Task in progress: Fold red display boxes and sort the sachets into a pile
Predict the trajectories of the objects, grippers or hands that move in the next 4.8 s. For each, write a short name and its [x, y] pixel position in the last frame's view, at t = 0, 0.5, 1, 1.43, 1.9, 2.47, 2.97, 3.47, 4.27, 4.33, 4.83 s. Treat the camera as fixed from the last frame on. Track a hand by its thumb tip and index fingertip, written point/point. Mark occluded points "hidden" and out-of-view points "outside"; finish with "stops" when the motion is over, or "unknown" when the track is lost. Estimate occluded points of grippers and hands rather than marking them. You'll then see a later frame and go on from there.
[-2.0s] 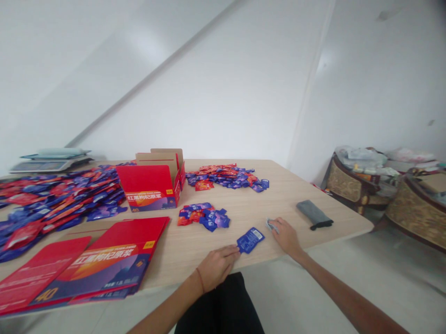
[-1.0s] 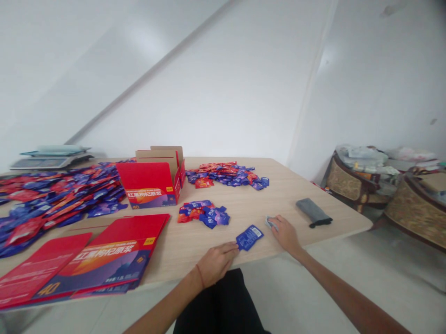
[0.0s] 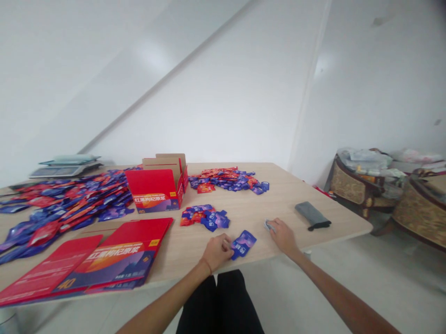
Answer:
blue sachet: [243, 244] [244, 243] [243, 245] [243, 242] [242, 246] [242, 246] [244, 242] [244, 243] [247, 248] [248, 249] [250, 253]
small gray wiping cloth: [269, 225] [270, 225] [245, 229] [237, 246] [243, 232] [244, 236] [267, 217] [271, 219] stops
left hand: [230, 252]/[232, 245] [231, 262]/[235, 261] [232, 263]/[236, 263] [231, 261]/[235, 263] [231, 261]/[235, 262] [231, 261]/[235, 263] [232, 262]/[237, 258] [199, 255]/[208, 243] unknown
right hand: [273, 229]/[268, 224] [274, 230]/[268, 225] [245, 229]/[241, 228] [238, 248]/[237, 250] [245, 234]/[241, 233] [246, 241]/[246, 241] [268, 218]/[266, 219] [275, 224]/[271, 220] stops

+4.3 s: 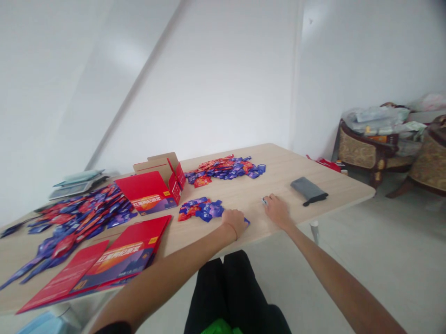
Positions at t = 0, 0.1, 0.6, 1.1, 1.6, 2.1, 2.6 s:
blue sachet: [238, 235] [239, 236] [240, 240] [199, 202] [203, 197] stops

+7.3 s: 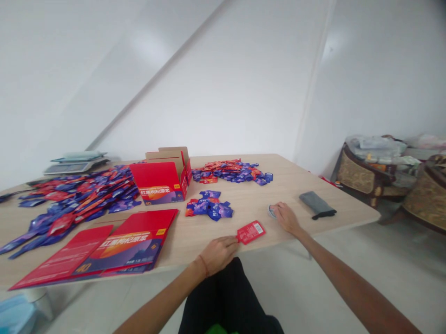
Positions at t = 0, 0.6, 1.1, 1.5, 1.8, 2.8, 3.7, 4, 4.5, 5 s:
small gray wiping cloth: [272, 211] [274, 210] [249, 233] [249, 231] [259, 218] [259, 219] [274, 212] [281, 216] stops
left hand: [236, 254]/[242, 248] [239, 251]/[251, 249] [237, 251]/[252, 249] [238, 251]/[252, 250] [239, 251]/[251, 249] [239, 251]/[251, 250] [237, 252]/[250, 250] [238, 252]/[250, 249] [240, 235]/[240, 232] [237, 237]/[240, 236]
right hand: [275, 209]/[271, 209] [275, 211]/[272, 210] [253, 232]/[248, 231] [253, 232]/[252, 234] [261, 217]/[259, 220] [260, 218]/[260, 222] [278, 217]/[271, 214] [284, 218]/[279, 216] stops

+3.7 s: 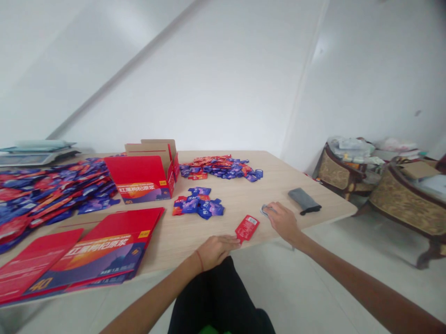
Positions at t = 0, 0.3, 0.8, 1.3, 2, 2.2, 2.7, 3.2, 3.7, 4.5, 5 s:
red sachet: [247, 227] [248, 230] [242, 223] [239, 224] [235, 227] [236, 223] [235, 228] [234, 228] [237, 224] [243, 219] [231, 203]
small gray wiping cloth: [266, 210] [271, 214] [273, 212] [272, 212] [238, 219] [229, 231] [235, 216] [234, 221] [260, 201] [273, 205] [272, 204]
left hand: [229, 252]/[243, 250] [230, 252]/[242, 249] [233, 235]/[233, 232] [229, 237]/[232, 235] [227, 246]/[235, 245] [226, 247]/[234, 246] [227, 247]/[234, 246] [227, 245]/[233, 245] [227, 246]/[234, 244] [247, 225]/[243, 221] unknown
right hand: [270, 214]/[263, 212] [275, 215]/[270, 213] [275, 214]/[270, 211] [274, 214]/[270, 211] [243, 222]/[237, 221] [232, 233]/[231, 235] [238, 221]/[232, 221] [237, 224]/[236, 227] [262, 203]/[258, 203] [275, 206]/[271, 204] [275, 207]/[271, 205]

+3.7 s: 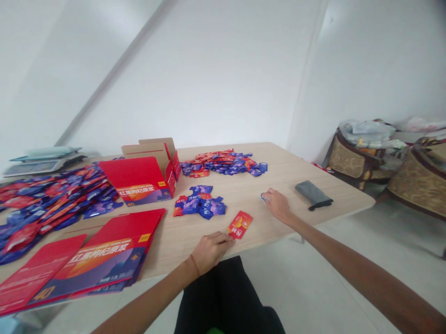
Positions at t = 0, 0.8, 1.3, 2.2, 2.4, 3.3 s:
red sachet: [240, 225] [247, 218] [233, 202] [209, 175] [212, 177] hidden
small gray wiping cloth: [265, 198] [279, 200] stops
left hand: [229, 248]/[237, 245] [250, 224]/[246, 220] unknown
right hand: [267, 199]/[263, 200] [281, 202]/[277, 200] stops

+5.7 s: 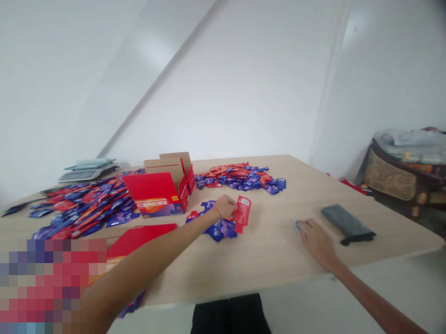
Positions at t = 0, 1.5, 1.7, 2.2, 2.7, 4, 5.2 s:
red sachet: [242, 212] [255, 257] [251, 261] [253, 259] stops
small gray wiping cloth: [300, 227] [288, 224] [258, 246] [254, 254] [271, 231] [274, 237] [299, 229]
left hand: [233, 209]/[236, 214] [237, 280]/[252, 279] [236, 280]/[252, 279] [236, 281]/[253, 279] [236, 281]/[252, 279] [237, 282]/[253, 279] [244, 281]/[242, 281]
right hand: [303, 230]/[298, 226] [287, 226]/[282, 224] [261, 250]/[254, 247] [255, 258]/[256, 260] [273, 235]/[270, 235] [278, 239]/[277, 242] [303, 233]/[298, 230]

